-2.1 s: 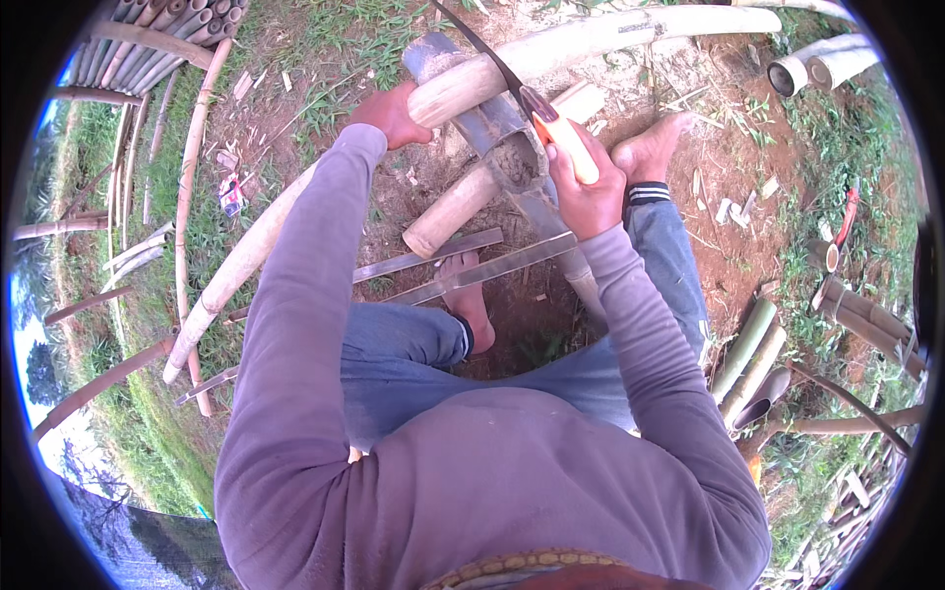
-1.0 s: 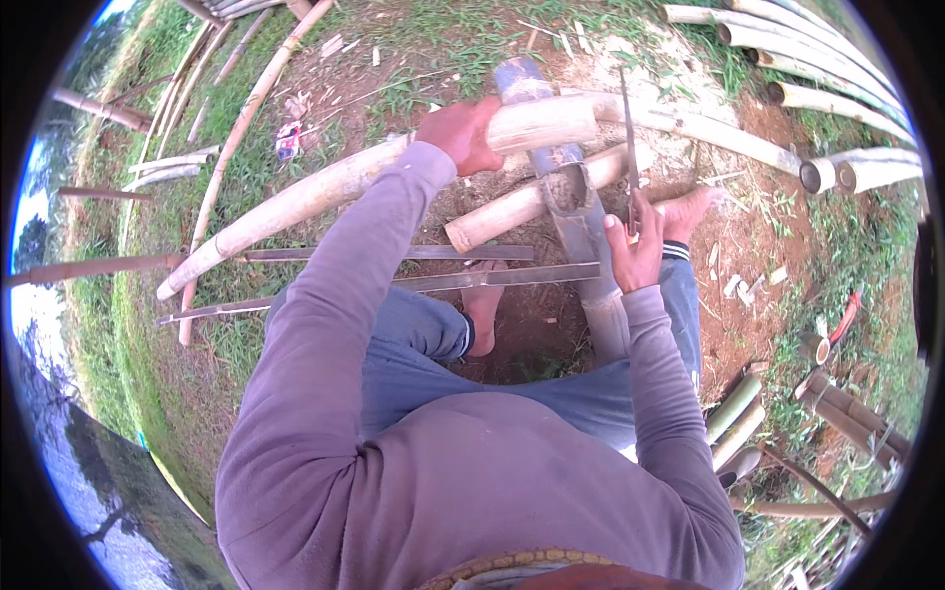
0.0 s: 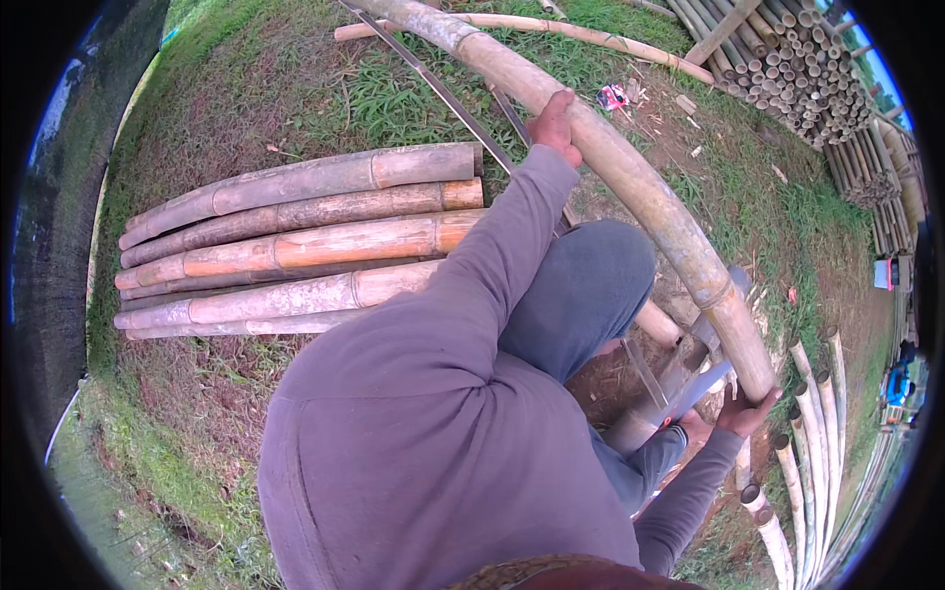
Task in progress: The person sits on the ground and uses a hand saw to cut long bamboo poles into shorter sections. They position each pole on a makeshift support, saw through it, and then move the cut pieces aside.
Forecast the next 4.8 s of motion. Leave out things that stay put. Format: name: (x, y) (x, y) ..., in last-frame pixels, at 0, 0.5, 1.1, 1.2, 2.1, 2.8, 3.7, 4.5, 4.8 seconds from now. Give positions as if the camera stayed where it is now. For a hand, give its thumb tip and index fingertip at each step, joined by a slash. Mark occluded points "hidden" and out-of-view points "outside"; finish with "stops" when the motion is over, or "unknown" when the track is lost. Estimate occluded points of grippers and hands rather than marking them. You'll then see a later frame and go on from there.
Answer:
thick tan bamboo section: (620, 170) (403, 150) (314, 203) (334, 205) hidden hidden hidden hidden hidden
pale weathered bamboo piece: (743, 457) (743, 457) (743, 457) (743, 457) (746, 414) (782, 389) (689, 344) (673, 331) (673, 331)
short bamboo measuring slat: (512, 118) (512, 118) (512, 118) (512, 118) (512, 118) (512, 118) (512, 118) (562, 242) (644, 268)
left hand: (569, 92)/(558, 99) (346, 121)/(337, 153) (307, 198)/(280, 199) (314, 185)/(288, 184) (709, 317)/(726, 306) (778, 302)/(794, 296) (601, 201)/(620, 179) (555, 233)/(561, 231) (611, 266)/(625, 260)
right hand: (782, 391)/(768, 376) (696, 225)/(692, 238) (646, 310)/(648, 311) (644, 349)/(647, 352) (639, 404)/(651, 415) (637, 403)/(648, 415) (620, 404)/(649, 400) (623, 358)/(645, 353) (654, 379)/(682, 371)

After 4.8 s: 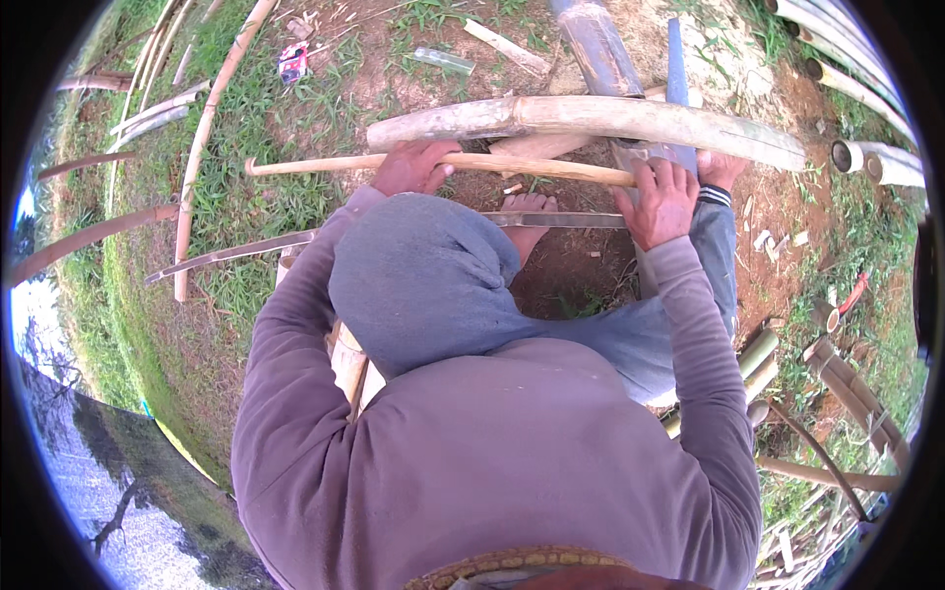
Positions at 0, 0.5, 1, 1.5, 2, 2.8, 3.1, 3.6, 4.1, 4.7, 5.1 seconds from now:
hand saw with orange handle: (678, 91) (678, 91) (678, 91) (678, 91) (678, 91) (678, 91) (678, 91) (678, 91) (678, 91) (663, 144) (731, 155)
pale weathered bamboo piece: (591, 117) (591, 117) (593, 113) (540, 117) (525, 113) (543, 107) (560, 106) (569, 120) (583, 119) stops
short bamboo measuring slat: (450, 161) (542, 153) (563, 168) (534, 172) (502, 141) (535, 127) (548, 123) (562, 112) (579, 105) (574, 97) (580, 97)
left hand: (450, 172)/(455, 147) (548, 170)/(556, 124) (521, 134)/(521, 95) (473, 159)/(469, 115) (474, 162)/(479, 125) (460, 151)/(461, 118) (459, 148)/(462, 117) (445, 136)/(451, 107) (495, 114)/(496, 91) (486, 112)/(489, 92) (488, 111)/(494, 90)
right hand: (618, 193)/(634, 155) (728, 205)/(741, 176) (741, 209)/(752, 178) (725, 200)/(733, 169) (716, 178)/(719, 147) (695, 155)/(698, 123) (713, 154)/(729, 146) (708, 125)/(706, 131) (714, 124)/(720, 133) (648, 199)/(649, 182) (720, 190)/(733, 186)

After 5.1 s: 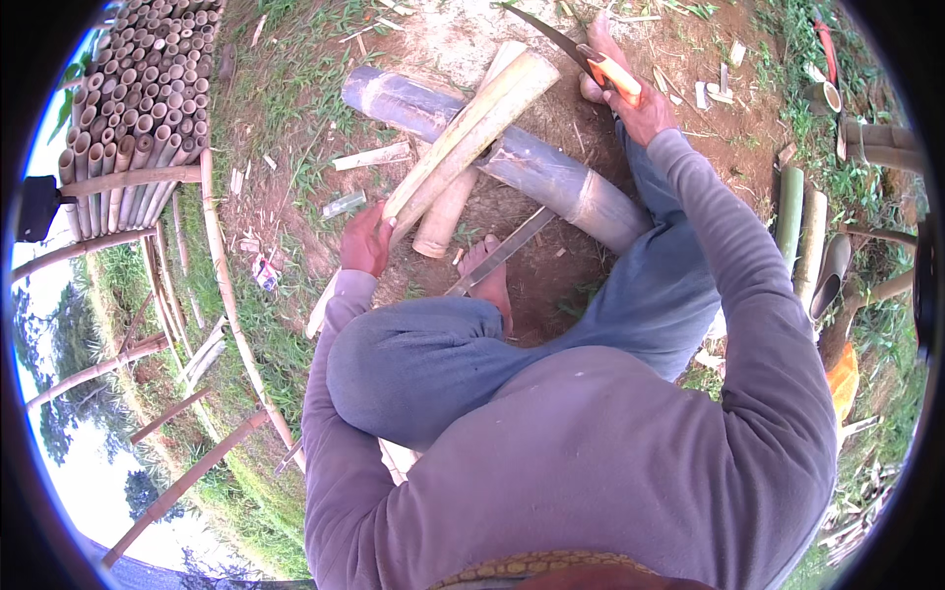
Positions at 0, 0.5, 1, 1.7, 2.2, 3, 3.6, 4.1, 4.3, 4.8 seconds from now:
hand saw with orange handle: (583, 62) (605, 103) (592, 101) (579, 92) (622, 82) (594, 161) stops
pale weathered bamboo piece: (455, 158) (449, 163) (448, 165) (428, 183) (442, 160) (454, 161) (437, 192) (411, 156) (472, 165) hidden
short bamboo measuring slat: (439, 149) (427, 164) (425, 169) (382, 221) (490, 269) stops
left hand: (389, 222)/(381, 203) (392, 218)/(382, 200) (394, 215)/(383, 199) (379, 276)/(362, 257) (433, 224)/(404, 177) (426, 230)/(414, 184) (430, 223)/(419, 169) (378, 187)/(338, 140) (347, 183)/(315, 143) (289, 81)/(278, 58)
right hand: (606, 101)/(617, 83) (647, 177)/(655, 163) (642, 176)/(647, 164) (624, 157)/(630, 154) (645, 167)/(657, 153) (525, 59)/(536, 64) (570, 141)/(547, 82) (596, 271)/(606, 202) (589, 312)/(606, 246) (838, 495)/(865, 446)

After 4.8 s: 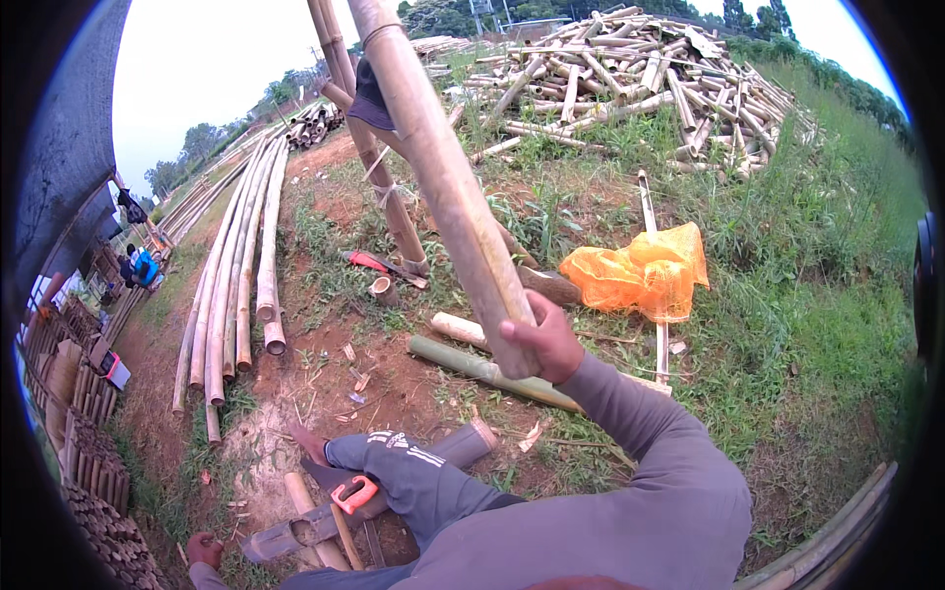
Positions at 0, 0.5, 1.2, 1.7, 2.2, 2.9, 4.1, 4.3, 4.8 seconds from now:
short bamboo measuring slat: (349, 543) (349, 543) (349, 543) (349, 543) (369, 578) (372, 580) outside stops
long bamboo measuring slat: (375, 549) (375, 549) (375, 549) (375, 549) (375, 549) (368, 576) outside stops
left hand: (224, 537)/(211, 527) (199, 499)/(189, 490) (275, 532)/(266, 520) (331, 589)/(324, 582) outside outside (307, 575)/(292, 567) (300, 559)/(275, 553) (273, 545)/(261, 554)
right hand: (514, 300)/(510, 275) (345, 419)/(304, 394) (453, 508)/(428, 491) (456, 501)/(435, 487) (447, 493)/(431, 482) (446, 495)/(433, 482) (383, 412)/(389, 395) (351, 390)/(366, 376) (290, 322)/(309, 311)

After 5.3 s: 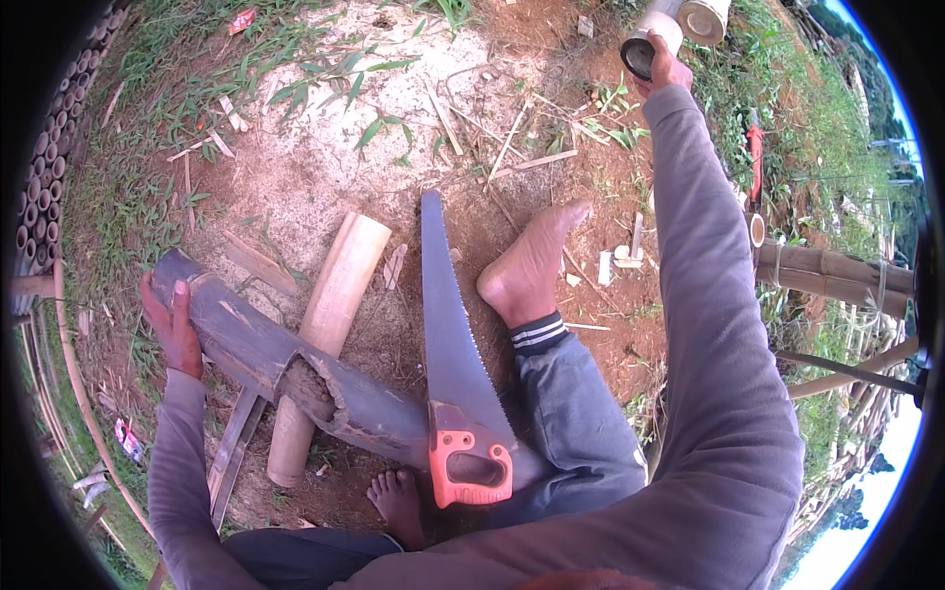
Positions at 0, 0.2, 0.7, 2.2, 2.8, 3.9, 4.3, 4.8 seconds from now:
long bamboo measuring slat: (239, 454) (239, 454) (239, 454) (239, 454) (239, 454) (239, 454) (214, 523) (237, 523)
long pale bamboo pole: (654, 32) (647, 51) (678, 16) (380, 292) (343, 311) (245, 375) (242, 336) (242, 336)
left hand: (176, 280)/(150, 268) (166, 284)/(146, 268) (186, 281)/(152, 270) (233, 577)/(225, 509) (241, 536)/(220, 463) (217, 532)/(174, 526) (250, 509)/(222, 494) (235, 484)/(221, 473)
right hand: (654, 33)/(660, 59) (659, 32)/(653, 46) (655, 51)/(646, 65) (433, 236)/(393, 206) (271, 532)/(275, 490) (297, 475)/(299, 449) (373, 451)/(372, 433) (371, 488)/(364, 473)

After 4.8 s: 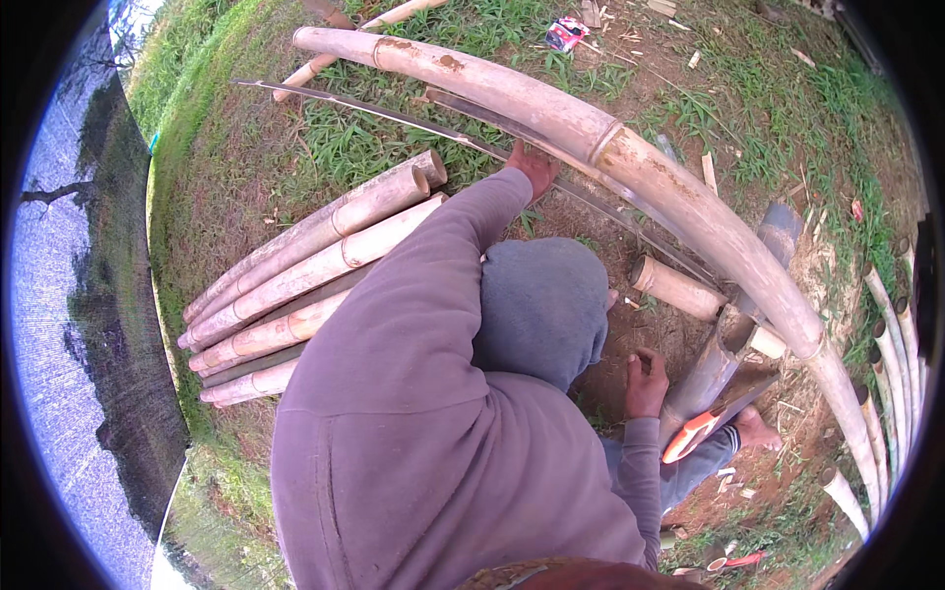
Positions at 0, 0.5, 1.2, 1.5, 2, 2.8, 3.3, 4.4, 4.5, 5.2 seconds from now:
hand saw with orange handle: (716, 416) (716, 416) (716, 416) (716, 416) (716, 416) (716, 416) (716, 416) (727, 453) (723, 473) (756, 417)
long bamboo measuring slat: (517, 162) (482, 180) (575, 283) (554, 241) (538, 188) (539, 140) (591, 174) (654, 174) stops
long pale bamboo pole: (709, 229) (709, 229) (781, 330) (749, 289) (695, 233) (695, 233) (763, 292) (785, 333) stops
left hand: (557, 171)/(567, 156) (588, 238)/(602, 225) (643, 223)/(685, 193) (567, 174)/(603, 139) (529, 212)/(540, 169) (530, 157)/(527, 128) (547, 165)/(560, 132) (602, 161)/(625, 148) stops
right hand: (634, 360)/(642, 352) (640, 316)/(657, 298) (612, 341)/(632, 326) (628, 327)/(646, 315) (667, 323)/(685, 306) (669, 269)/(687, 256) (674, 259)/(693, 243) (681, 459)/(693, 462) (687, 492)/(688, 490) (705, 445)/(712, 443)

